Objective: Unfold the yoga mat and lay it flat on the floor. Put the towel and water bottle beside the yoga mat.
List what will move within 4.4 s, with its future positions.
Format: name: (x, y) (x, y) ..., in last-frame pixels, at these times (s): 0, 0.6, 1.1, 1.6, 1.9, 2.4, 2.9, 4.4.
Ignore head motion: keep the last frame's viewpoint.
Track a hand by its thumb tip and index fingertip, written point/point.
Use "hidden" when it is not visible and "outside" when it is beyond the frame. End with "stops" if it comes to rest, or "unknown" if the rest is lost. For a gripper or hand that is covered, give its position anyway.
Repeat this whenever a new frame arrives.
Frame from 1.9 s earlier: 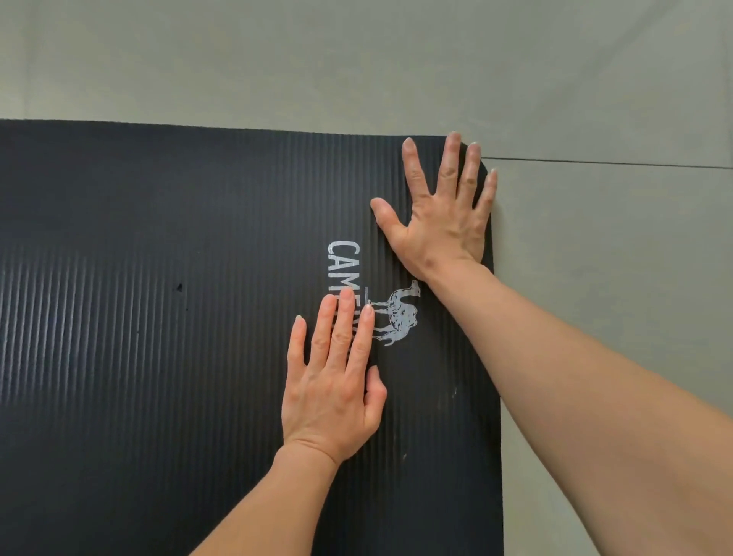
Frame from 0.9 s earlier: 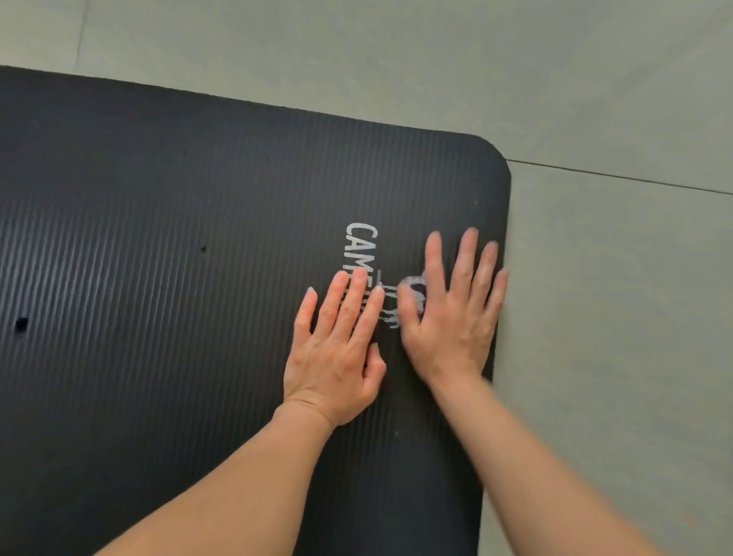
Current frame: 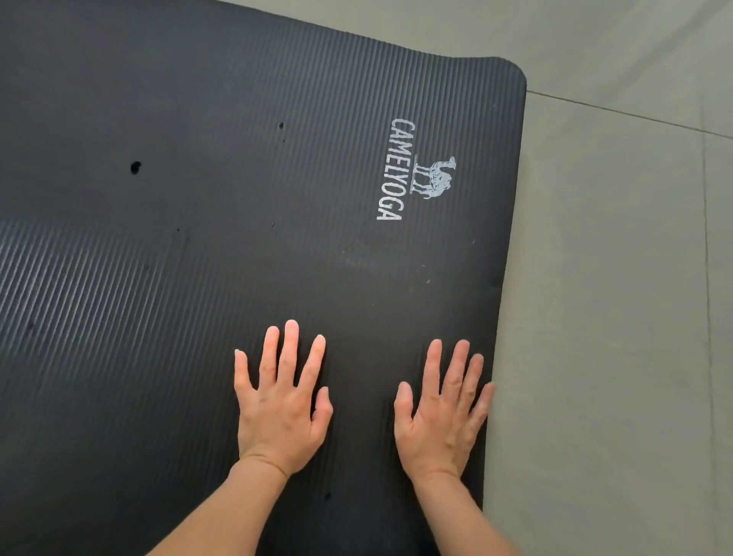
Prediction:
left hand: (321, 385)/(314, 335) (320, 387)/(315, 338) (321, 380)/(316, 331) (262, 504)/(266, 454) outside outside unknown
right hand: (407, 384)/(441, 339) (394, 419)/(427, 380) (386, 538)/(412, 481) (391, 555)/(410, 484) outside/(402, 522) outside unknown

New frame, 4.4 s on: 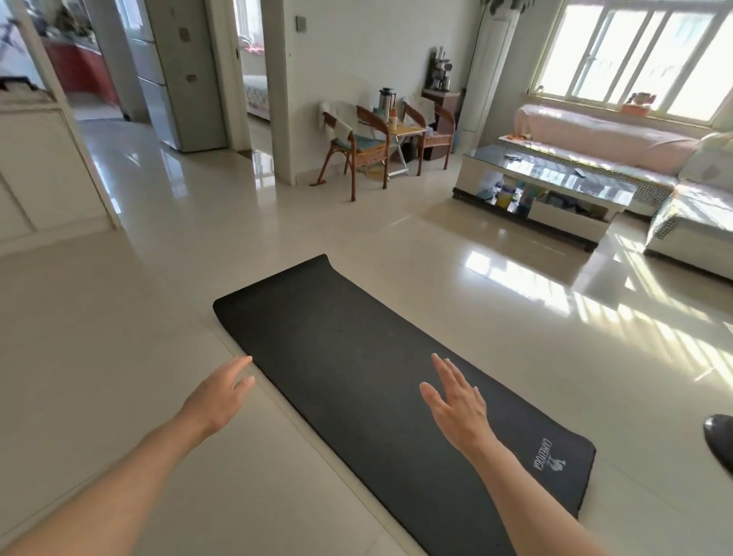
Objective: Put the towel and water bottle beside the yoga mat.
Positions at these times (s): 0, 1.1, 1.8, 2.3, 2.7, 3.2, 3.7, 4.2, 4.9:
left hand: (251, 377)/(251, 356) (97, 197)/(98, 192) (98, 145)/(105, 144) (149, 129)/(156, 129) (190, 116)/(197, 116) (228, 104)/(235, 106) (274, 106)/(279, 106) (314, 105)/(317, 106) (347, 102)/(347, 103)
right hand: (424, 380)/(432, 351) (183, 205)/(194, 194) (159, 150)/(173, 144) (190, 137)/(203, 136) (219, 123)/(232, 121) (247, 115)/(259, 114) (294, 110)/(303, 110) (330, 109)/(337, 109) (365, 110)/(366, 113)

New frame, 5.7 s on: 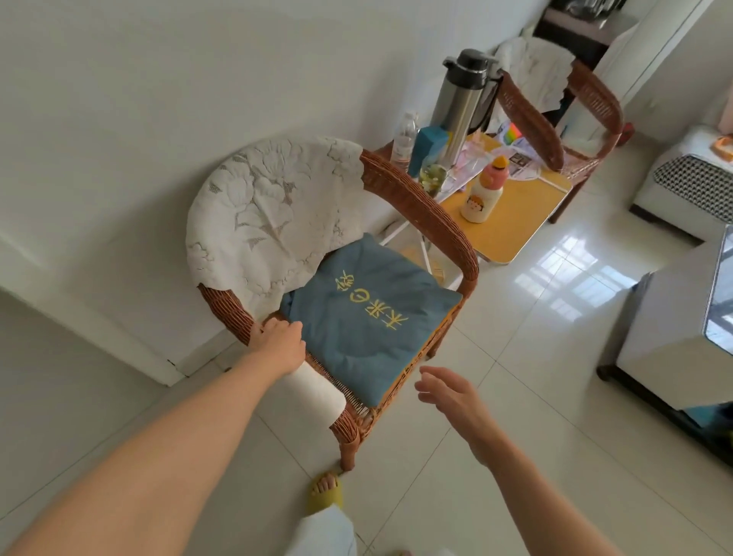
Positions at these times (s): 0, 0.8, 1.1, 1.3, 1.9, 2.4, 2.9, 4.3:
white folded towel: (304, 393) (375, 320) (390, 290) (398, 296) (405, 254) (414, 263) (434, 169) (408, 197)
white water bottle with pink and orange lid: (484, 191) (484, 191) (484, 191) (484, 191) (484, 191) (484, 191) (484, 191) (497, 169)
left hand: (301, 334)/(297, 327) (373, 271)/(364, 262) (377, 216)/(377, 190) (389, 253)/(389, 223) (380, 178)/(401, 210) (395, 238)/(409, 232) (436, 108)/(452, 144) (431, 150)/(423, 159)
right hand: (421, 381)/(412, 379) (417, 314)/(415, 319) (443, 271)/(438, 268) (442, 275)/(440, 254) (473, 177)/(456, 197) (454, 232)/(435, 233) (486, 180)/(494, 158) (492, 160)/(508, 140)

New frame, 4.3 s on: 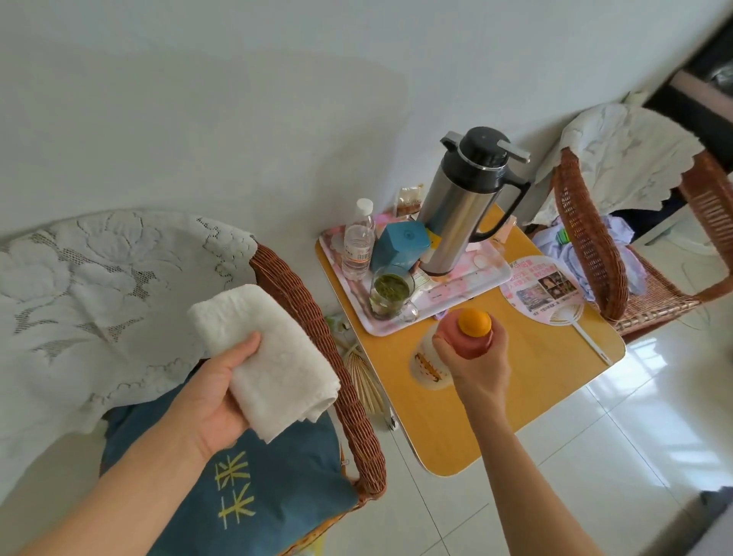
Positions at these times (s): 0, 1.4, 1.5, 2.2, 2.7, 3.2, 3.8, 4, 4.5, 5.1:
white water bottle with pink and orange lid: (449, 349) hidden hidden hidden hidden hidden hidden outside outside outside

